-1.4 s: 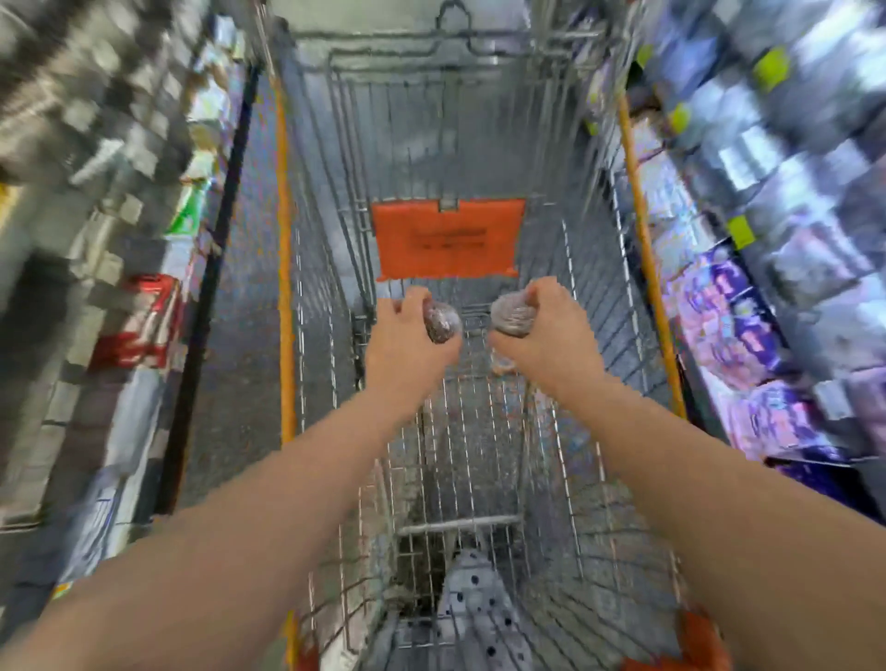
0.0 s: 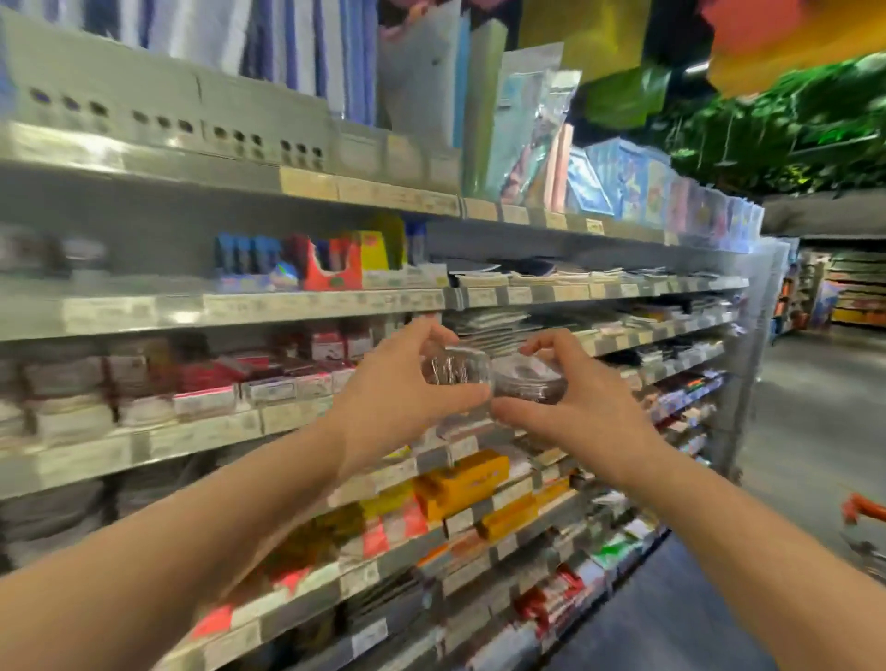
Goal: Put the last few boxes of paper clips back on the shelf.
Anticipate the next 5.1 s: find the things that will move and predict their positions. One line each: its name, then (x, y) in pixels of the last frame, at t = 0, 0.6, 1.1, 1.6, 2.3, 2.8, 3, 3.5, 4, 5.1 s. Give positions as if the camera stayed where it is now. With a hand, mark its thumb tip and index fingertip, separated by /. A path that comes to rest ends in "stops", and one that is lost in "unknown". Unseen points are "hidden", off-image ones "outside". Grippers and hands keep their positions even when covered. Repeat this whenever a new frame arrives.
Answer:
clear round jar of silver paper clips: (527, 379) (222, 250) (113, 229) (89, 267) (86, 266) (73, 271) stops
clear round jar of silver paper clips: (458, 372) (185, 255) (52, 235) (23, 250) (20, 245) (20, 244) (15, 240) (74, 212) (85, 248) (66, 243)
left hand: (493, 384)/(465, 339) (211, 261)/(189, 232) (87, 235)/(63, 207) (53, 254)/(39, 225) (46, 250)/(32, 217) (49, 254)/(28, 211) (48, 254)/(13, 203) (24, 238)/(12, 190) outside/(19, 190) (6, 239)/(35, 218)
right hand: (484, 400)/(515, 348) (200, 264)/(221, 238) (81, 239)/(91, 209) (72, 289)/(80, 255) (57, 287)/(82, 254) (27, 200)/(37, 212) (6, 214)/(1, 230) (43, 215)/(44, 178) (59, 248)/(76, 221) (93, 237)/(100, 226)

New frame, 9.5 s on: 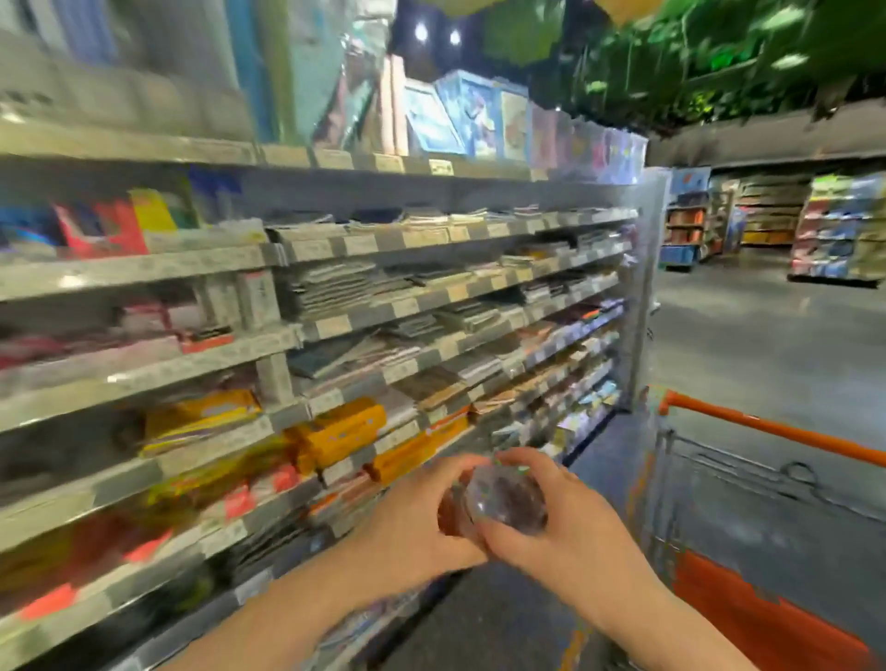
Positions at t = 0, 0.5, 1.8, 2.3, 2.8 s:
clear round paper clip jar with red and white label: (501, 501) outside outside outside outside
left hand: (515, 559)/(510, 472) outside outside outside outside
right hand: (470, 528)/(482, 451) outside outside outside outside

